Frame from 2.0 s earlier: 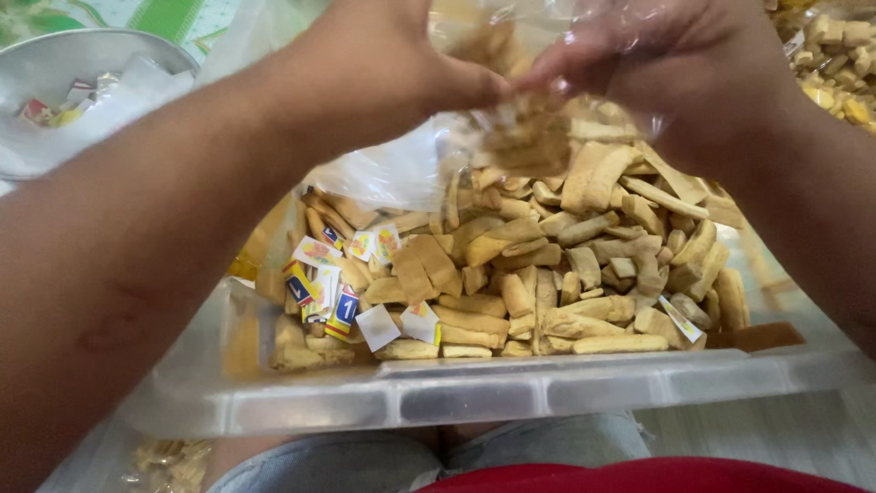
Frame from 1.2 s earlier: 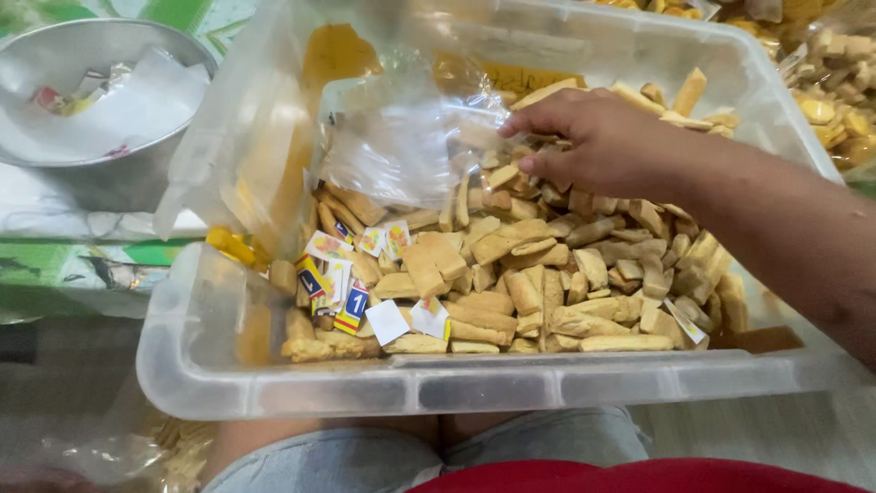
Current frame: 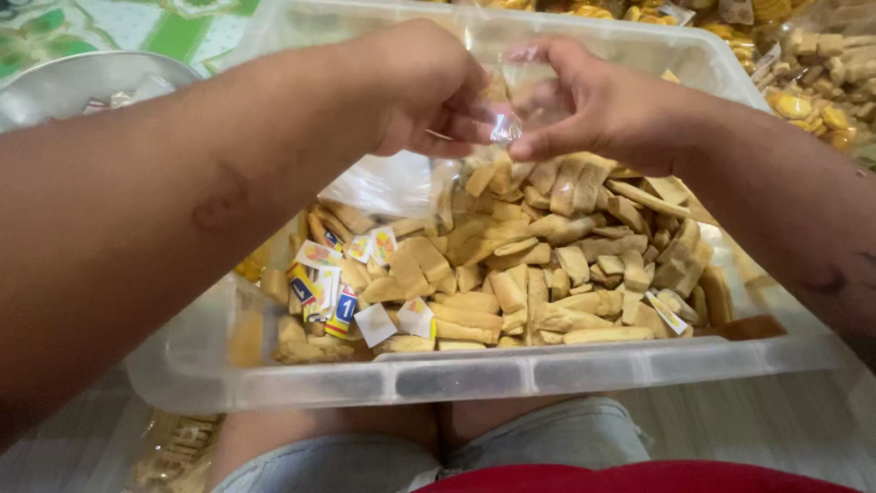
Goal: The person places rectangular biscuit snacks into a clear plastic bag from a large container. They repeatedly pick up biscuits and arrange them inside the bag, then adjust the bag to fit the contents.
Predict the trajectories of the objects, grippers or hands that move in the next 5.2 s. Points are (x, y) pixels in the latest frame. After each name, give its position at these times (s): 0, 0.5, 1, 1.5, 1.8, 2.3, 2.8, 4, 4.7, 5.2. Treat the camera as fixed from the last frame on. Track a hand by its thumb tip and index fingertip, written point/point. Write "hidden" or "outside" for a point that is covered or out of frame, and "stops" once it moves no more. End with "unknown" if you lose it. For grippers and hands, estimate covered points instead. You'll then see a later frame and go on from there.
clear plastic bag: (495, 134) (499, 160) (507, 141) (533, 119) (555, 117) (574, 217) (501, 101) (467, 127) (488, 145) (501, 150)
left hand: (486, 76)/(497, 94) (492, 147)/(450, 44) (518, 78)/(490, 90) (526, 66)/(534, 70) (511, 19)/(499, 73) (509, 145)/(503, 170) (464, 30)/(476, 107) (423, 106)/(441, 105) (445, 85)/(466, 91) (457, 91)/(478, 100)
right hand: (514, 147)/(507, 69) (558, 92)/(553, 93) (547, 47)/(540, 53) (550, 55)/(553, 116) outside/(553, 45) (568, 138)/(571, 205) (566, 80)/(533, 50) (549, 124)/(521, 132) (619, 166)/(611, 151) (533, 124)/(543, 140)

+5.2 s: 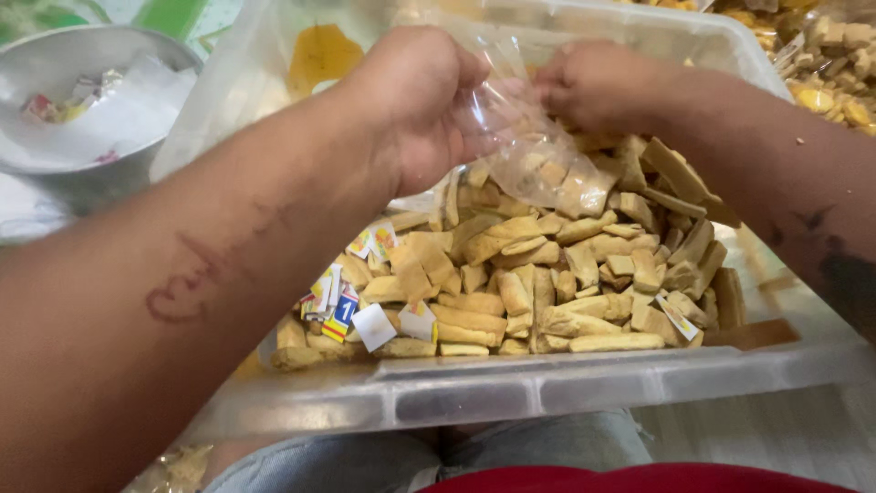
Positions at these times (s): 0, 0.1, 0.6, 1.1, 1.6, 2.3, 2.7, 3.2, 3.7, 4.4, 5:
clear plastic bag: (527, 134) (527, 136) (528, 133) (527, 132) (529, 131) (523, 133) (528, 145) (527, 172) (525, 161) (525, 169) (533, 170)
bunch of rectangular biscuits: hidden hidden (629, 76) (634, 88) (650, 71) (645, 90) (637, 94) (630, 97) (590, 104) (562, 96) (558, 98)
left hand: (477, 64)/(500, 74) (480, 64)/(507, 72) (487, 55)/(509, 77) (486, 58)/(510, 68) (485, 55)/(505, 70) (486, 59)/(507, 73) (487, 72)/(509, 78) (498, 102)/(518, 98) (495, 94)/(516, 101) (495, 108)/(514, 103) (504, 105)/(533, 106)
right hand: (555, 102)/(565, 119) (548, 117)/(536, 108) (631, 83)/(623, 65) (632, 103)/(632, 80) (648, 74)/(644, 71) (655, 69)/(652, 74) (640, 79)/(638, 79) (639, 85)/(648, 96) (599, 124)/(613, 93) (571, 115)/(570, 73) (569, 110)/(564, 80)

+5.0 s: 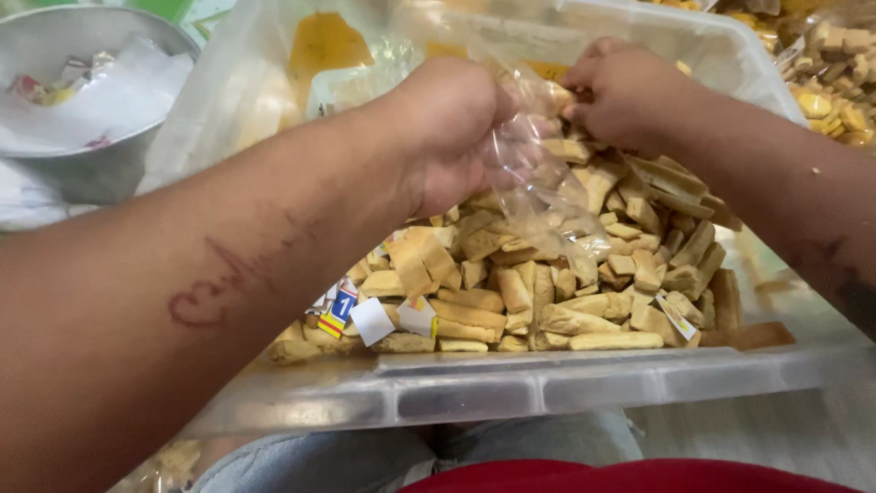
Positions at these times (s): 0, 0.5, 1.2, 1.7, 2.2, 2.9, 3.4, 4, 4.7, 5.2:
clear plastic bag: (534, 171) (535, 165) (526, 181) (527, 192) (525, 195) (528, 183) stops
bunch of rectangular biscuits: (558, 99) (589, 77) (555, 95) (594, 119) (630, 86) (589, 138) (627, 141) (671, 152) (630, 141) (617, 81)
left hand: (507, 105)/(536, 107) (506, 103)/(534, 98) (511, 99)/(529, 110) (516, 102)/(536, 118) (510, 106)/(520, 123) (500, 100)/(513, 117) (502, 98)/(514, 112) (499, 101)/(511, 121) (504, 104)/(517, 119) (497, 99)/(505, 115)
right hand: (569, 111)/(564, 81) (589, 84)/(589, 83) (558, 102)/(555, 81) (607, 126)/(608, 116) (632, 78)/(632, 90) (606, 149)/(627, 162) (630, 167)/(650, 144) (670, 172)/(712, 138) (660, 147)/(649, 127) (620, 71)/(612, 84)

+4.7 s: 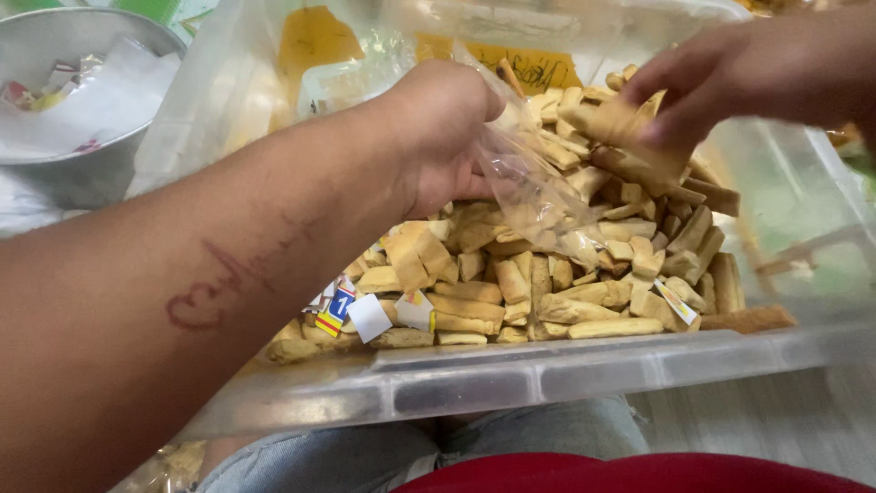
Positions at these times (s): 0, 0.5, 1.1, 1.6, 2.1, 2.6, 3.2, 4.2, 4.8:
clear plastic bag: (527, 171) (529, 171) (532, 175) (532, 179) (537, 184) (540, 184) (539, 184) stops
bunch of rectangular biscuits: (627, 130) (612, 70) (622, 100) (611, 115) (630, 129) (632, 140) (619, 142) (571, 129) (568, 129)
right hand: (657, 135)/(646, 116) (615, 59)/(607, 72) (640, 103)/(614, 85) (626, 122)/(583, 114) (646, 138)/(582, 132) (654, 160)/(583, 131) (644, 155)/(586, 126) (572, 151)/(571, 90) (572, 143)/(572, 97)

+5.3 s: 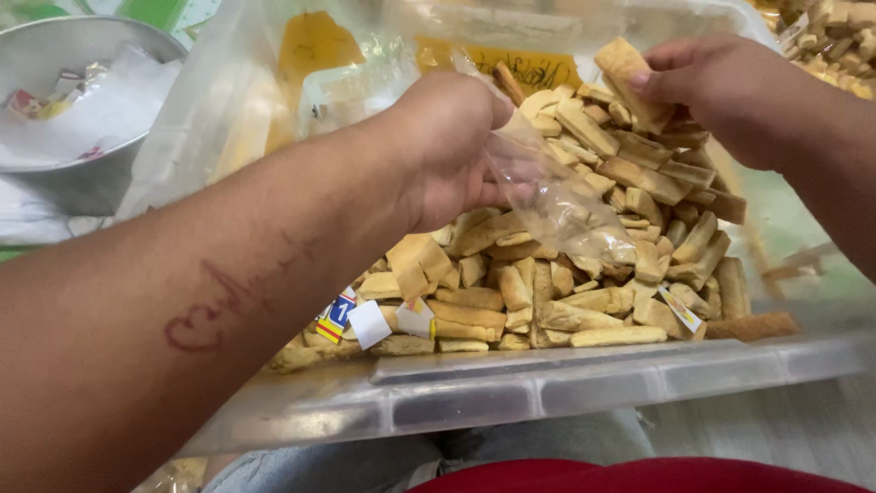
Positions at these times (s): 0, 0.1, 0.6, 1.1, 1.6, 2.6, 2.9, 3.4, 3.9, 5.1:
clear plastic bag: (550, 185) (551, 183) (562, 156) (554, 149) (537, 126) (527, 101) (537, 83) (531, 64) (507, 69) (570, 97)
bunch of rectangular biscuits: (634, 85) (625, 88) (582, 127) (576, 120) (648, 64) (583, 87) (555, 94) (538, 82) (509, 96) (528, 120)
left hand: (503, 103)/(515, 121) (503, 104)/(517, 123) (489, 74)/(505, 94) (473, 68)/(493, 91) (451, 52)/(464, 79) (498, 60)/(503, 79) (514, 65)/(526, 80) (491, 38)/(517, 59) (495, 32)/(516, 49) (509, 55)/(528, 77)
right hand: (630, 76)/(625, 94) (626, 80)/(623, 88) (590, 139)/(589, 128) (593, 146)/(576, 104) (678, 88)/(658, 91) (584, 112)/(611, 79) (544, 119)/(539, 81) (537, 116)/(543, 49) (544, 111)/(513, 64) (592, 136)/(565, 93)

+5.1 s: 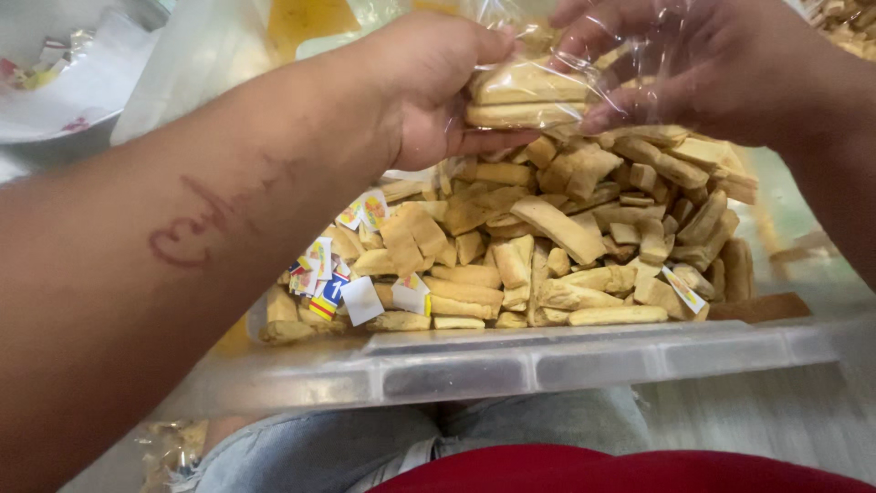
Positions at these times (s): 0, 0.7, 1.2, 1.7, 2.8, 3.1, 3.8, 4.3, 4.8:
clear plastic bag: (575, 68) (578, 67) (584, 48) (584, 43) (561, 52) (531, 22) (514, 16) (610, 35) (607, 44)
bunch of rectangular biscuits: (531, 93) (515, 119) (531, 94) (542, 61) (497, 82) (496, 79) (479, 67) (541, 94) (537, 101)
single rectangular biscuit: (557, 229) (557, 229) (557, 229) (557, 229) (551, 222) (672, 50) outside outside (592, 26)
left hand: (512, 25)/(532, 49) (526, 71)/(529, 59) (529, 52)/(536, 55) (540, 9)/(546, 37) (505, 32)/(511, 45) (499, 34)/(504, 42) (474, 12)/(476, 31) (541, 33)/(543, 64) (539, 26)/(545, 64)
right hand: (597, 108)/(570, 63) (583, 114)/(565, 83) (594, 87)/(580, 64) (624, 37)/(631, 21) (579, 241)/(579, 225) (683, 45)/(630, 48) outside (679, 21)/(697, 18) (617, 54)/(621, 21)

